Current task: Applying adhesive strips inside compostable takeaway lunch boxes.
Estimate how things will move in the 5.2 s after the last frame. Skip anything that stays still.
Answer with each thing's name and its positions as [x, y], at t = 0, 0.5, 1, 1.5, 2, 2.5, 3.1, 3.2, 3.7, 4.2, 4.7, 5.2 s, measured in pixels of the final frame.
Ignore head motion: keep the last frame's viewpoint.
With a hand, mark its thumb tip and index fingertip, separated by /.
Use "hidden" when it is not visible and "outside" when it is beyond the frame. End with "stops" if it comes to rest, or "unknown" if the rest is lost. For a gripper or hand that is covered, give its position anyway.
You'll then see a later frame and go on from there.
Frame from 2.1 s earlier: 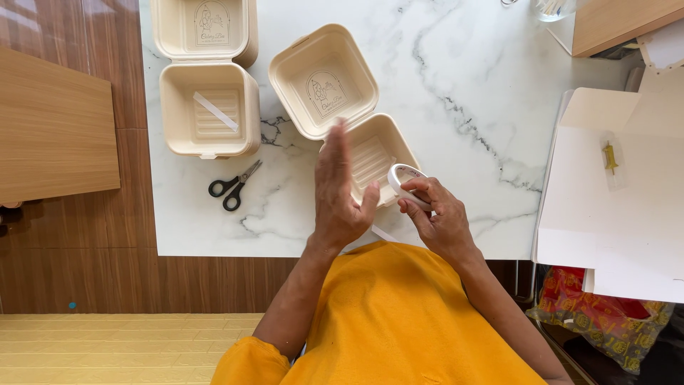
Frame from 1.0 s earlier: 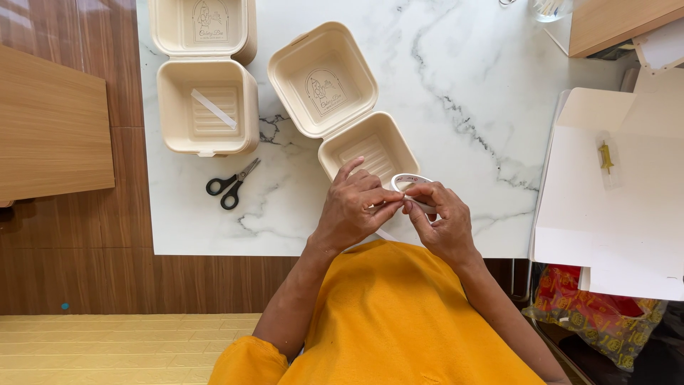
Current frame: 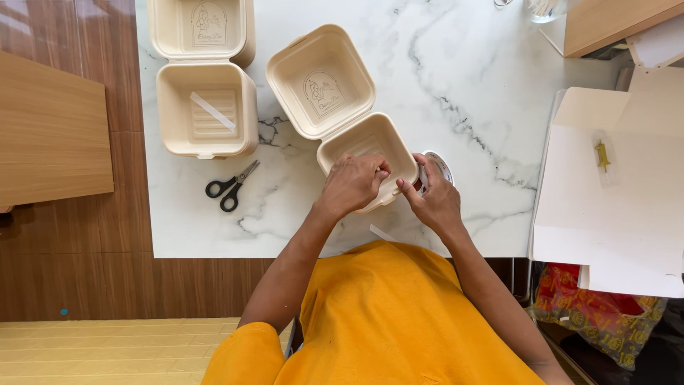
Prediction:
left hand: [385, 173]/[384, 175] [387, 169]/[384, 173] [386, 173]/[381, 140] [388, 169]/[389, 168] [389, 166]/[387, 165] [392, 166]/[389, 161] [391, 167]/[389, 158] [391, 166]/[391, 153] [390, 164]/[388, 163] [391, 166]/[387, 161] [392, 166]/[377, 142] [370, 161]/[357, 163]

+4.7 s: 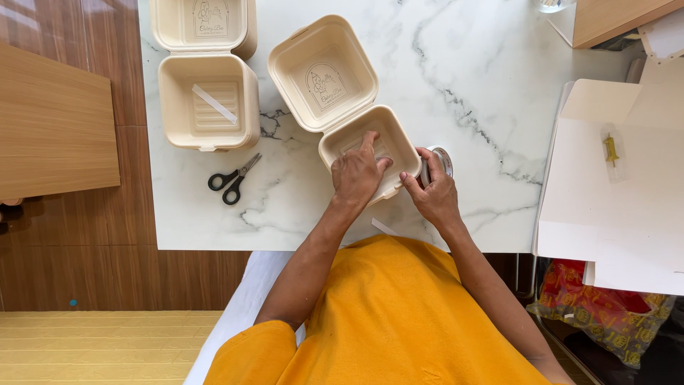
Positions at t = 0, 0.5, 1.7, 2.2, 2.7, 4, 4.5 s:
white tape roll: [435, 166] [437, 168] [436, 169] [437, 169] [436, 170] [439, 174] [443, 178]
white adhesive strip: hidden [371, 152] [384, 162] [376, 156] stops
left hand: [391, 161]/[377, 137] [369, 156]/[356, 157] [378, 160]/[367, 156] [349, 143]/[343, 137] [404, 184]/[356, 145] [403, 198]/[403, 157] [397, 197]/[364, 150]
right hand: [402, 175]/[415, 151] [403, 175]/[415, 153] [402, 178]/[414, 153] [403, 177]/[415, 153] [405, 177]/[414, 153] [416, 169]/[416, 155] [417, 174]/[415, 161]

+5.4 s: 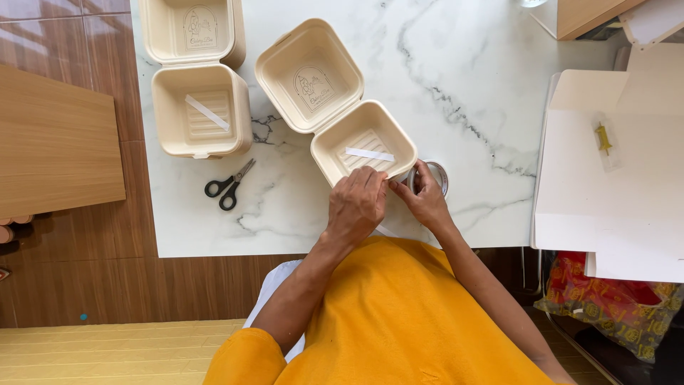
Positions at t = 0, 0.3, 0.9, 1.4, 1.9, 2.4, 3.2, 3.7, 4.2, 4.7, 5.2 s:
white tape roll: [430, 180] [430, 178] [433, 156] [399, 158] [393, 174] [391, 174] [456, 154] [426, 157] stops
beige clamshell lunch box: [338, 117] [267, 46] [180, 64] stops
beige clamshell lunch box: hidden [333, 116] [320, 119] [320, 119] [320, 119] [320, 119] [320, 119] [329, 116] stops
white adhesive strip: hidden hidden hidden hidden [375, 174] hidden hidden hidden hidden [370, 160] [361, 158]
left hand: [385, 181]/[381, 179] [220, 172]/[226, 161] [173, 165]/[187, 146] [393, 187]/[387, 157] [356, 163]/[348, 160] [370, 189]/[383, 170] [349, 166]/[344, 161] [374, 157]/[370, 160] [376, 159]/[369, 158] [368, 158]/[348, 133] [356, 164]/[357, 148]
right hand: [391, 183]/[405, 158] [394, 180]/[406, 158] [431, 169]/[427, 157] [397, 190]/[396, 171] [389, 191]/[391, 172] [384, 195]/[385, 182] [461, 157]/[461, 141] [393, 166]/[404, 142] [390, 172]/[400, 148] stops

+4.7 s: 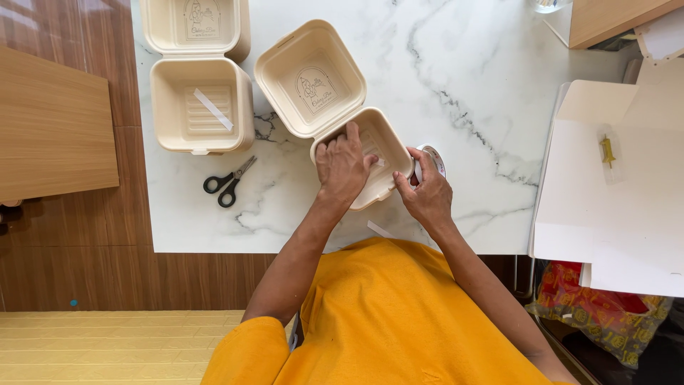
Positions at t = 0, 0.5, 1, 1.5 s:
left hand: [374, 159]/[355, 134] [362, 165]/[365, 149] [380, 186]/[343, 151] [391, 193]/[347, 153]

